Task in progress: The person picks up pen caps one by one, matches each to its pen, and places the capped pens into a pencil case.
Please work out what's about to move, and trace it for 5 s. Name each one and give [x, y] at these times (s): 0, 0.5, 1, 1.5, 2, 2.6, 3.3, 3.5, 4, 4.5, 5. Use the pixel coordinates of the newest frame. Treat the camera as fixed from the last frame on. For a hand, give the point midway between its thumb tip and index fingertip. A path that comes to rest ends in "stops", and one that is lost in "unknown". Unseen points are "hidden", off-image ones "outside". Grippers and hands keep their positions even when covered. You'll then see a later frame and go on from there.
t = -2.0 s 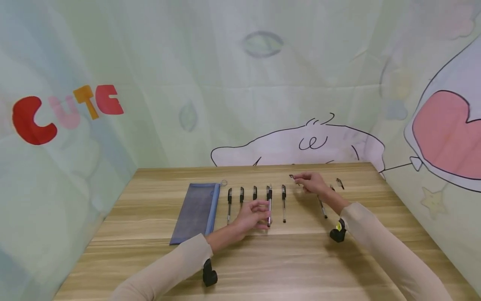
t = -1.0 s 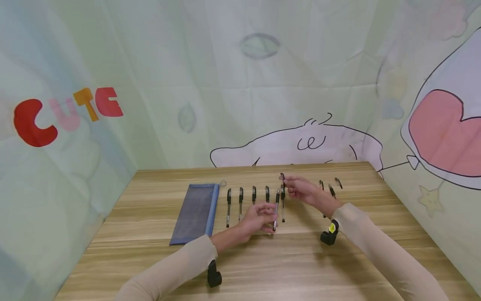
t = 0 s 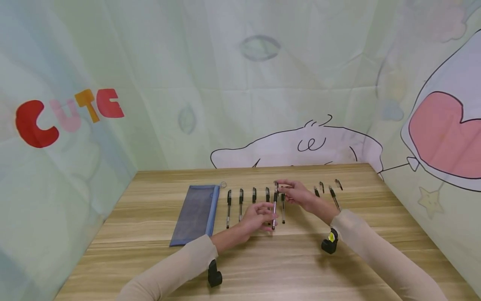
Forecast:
black gel pen: [275, 210] [275, 209] [276, 210] [278, 209] [281, 206] [282, 205] [285, 202] [293, 197] [303, 200] [304, 203] [301, 198]
clear pen cap with black clip: [277, 186] [276, 186] [276, 188] [278, 187] [279, 186] [279, 185] [282, 184] [289, 182] [298, 188] stops
left hand: [266, 209] [266, 208] [266, 209] [268, 208] [269, 207] [270, 207] [275, 204] [282, 201] [292, 203] [292, 203] [310, 200]
right hand: [268, 185] [267, 184] [266, 186] [268, 186] [269, 185] [269, 183] [287, 186] [294, 186] [307, 188] [311, 190] [322, 192]

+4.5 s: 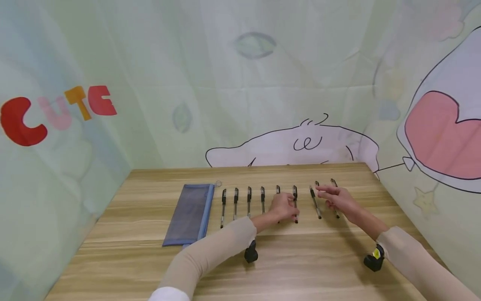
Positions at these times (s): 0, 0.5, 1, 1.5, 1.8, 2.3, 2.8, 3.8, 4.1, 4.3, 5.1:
black gel pen: [316, 203] [316, 203] [320, 196] [315, 195] [307, 194] [278, 193] [246, 198] [238, 203] [239, 205] [240, 204] [248, 207]
clear pen cap with black clip: [317, 184] [317, 184] [317, 184] [317, 184] [317, 184] [317, 184] [317, 184] [317, 185] [316, 185] [316, 185] [308, 182]
left hand: [287, 203] [305, 200] [308, 204] [304, 206] [301, 202] [278, 201] [251, 203] [247, 207] [247, 209] stops
right hand: [307, 190] [317, 191] [324, 195] [323, 196] [323, 196] [320, 194] [313, 190] [309, 182] [306, 183] [306, 184] [297, 182]

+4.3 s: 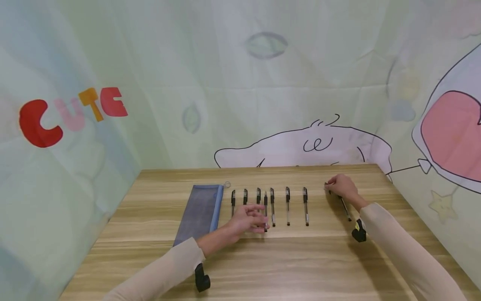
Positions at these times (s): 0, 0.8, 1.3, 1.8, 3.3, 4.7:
black gel pen: [265, 211] [270, 212] [276, 214] [279, 215] [279, 213] [284, 213]
clear pen cap with black clip: [327, 186] [318, 184] [295, 182] [283, 186] stops
left hand: [257, 211] [260, 211] [267, 215] [270, 215] [272, 213] [275, 212]
right hand: [316, 185] [307, 183] [284, 181] [273, 186] [270, 187] [275, 187]

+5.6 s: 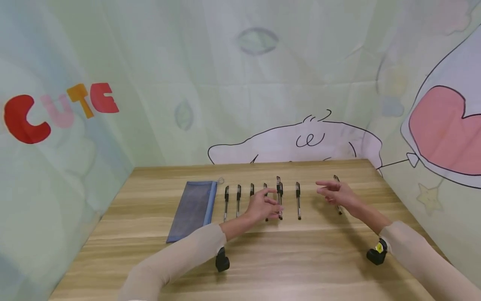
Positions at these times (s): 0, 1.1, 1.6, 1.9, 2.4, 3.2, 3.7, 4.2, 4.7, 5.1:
black gel pen: [280, 197] [312, 200] [320, 200] stops
black gel pen: [336, 206] [336, 206] [336, 206] [336, 206] [337, 198] [331, 194] [309, 190] [284, 192] [270, 195] [270, 197]
clear pen cap with black clip: [279, 181] [310, 186] stops
left hand: [271, 199] [305, 201] [308, 199] [319, 195] [330, 204] [321, 193] [300, 192] [273, 194] [262, 197] [261, 198]
right hand: [306, 186] [322, 192] [326, 192] [330, 195] [340, 196] [342, 196] [335, 193] [327, 188] [327, 179] [328, 178]

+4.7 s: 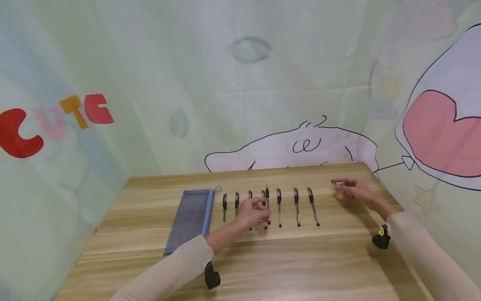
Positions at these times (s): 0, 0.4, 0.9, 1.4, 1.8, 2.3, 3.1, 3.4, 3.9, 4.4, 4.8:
black gel pen: [268, 204] [269, 207] [267, 208] [268, 210] [272, 213] [275, 216] [274, 216] [271, 216] [271, 219] [273, 216] [273, 213]
clear pen cap with black clip: [334, 184] [336, 185] [333, 182] [322, 178] [298, 180] [278, 184] [275, 190] [275, 191] [274, 194] [277, 190] [274, 189]
left hand: [260, 204] [259, 205] [258, 206] [259, 206] [263, 209] [266, 212] [265, 212] [263, 211] [263, 215] [265, 212] [263, 209]
right hand: [325, 183] [326, 182] [323, 182] [309, 177] [286, 178] [268, 182] [265, 188] [264, 188] [264, 193] [267, 190] [263, 187]

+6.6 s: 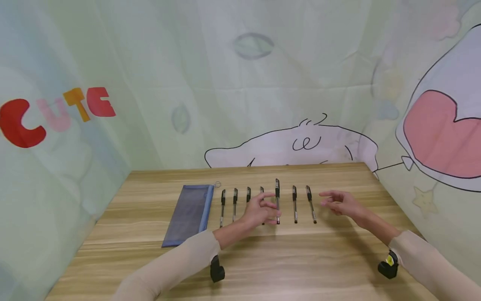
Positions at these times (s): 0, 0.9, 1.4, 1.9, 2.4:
black gel pen: [277, 201] [319, 198] [329, 203] stops
clear pen cap with black clip: [277, 183] [317, 183] [324, 191] stops
left hand: [269, 202] [310, 197] [322, 202] [322, 204] [318, 192]
right hand: [310, 198] [331, 196] [338, 194] stops

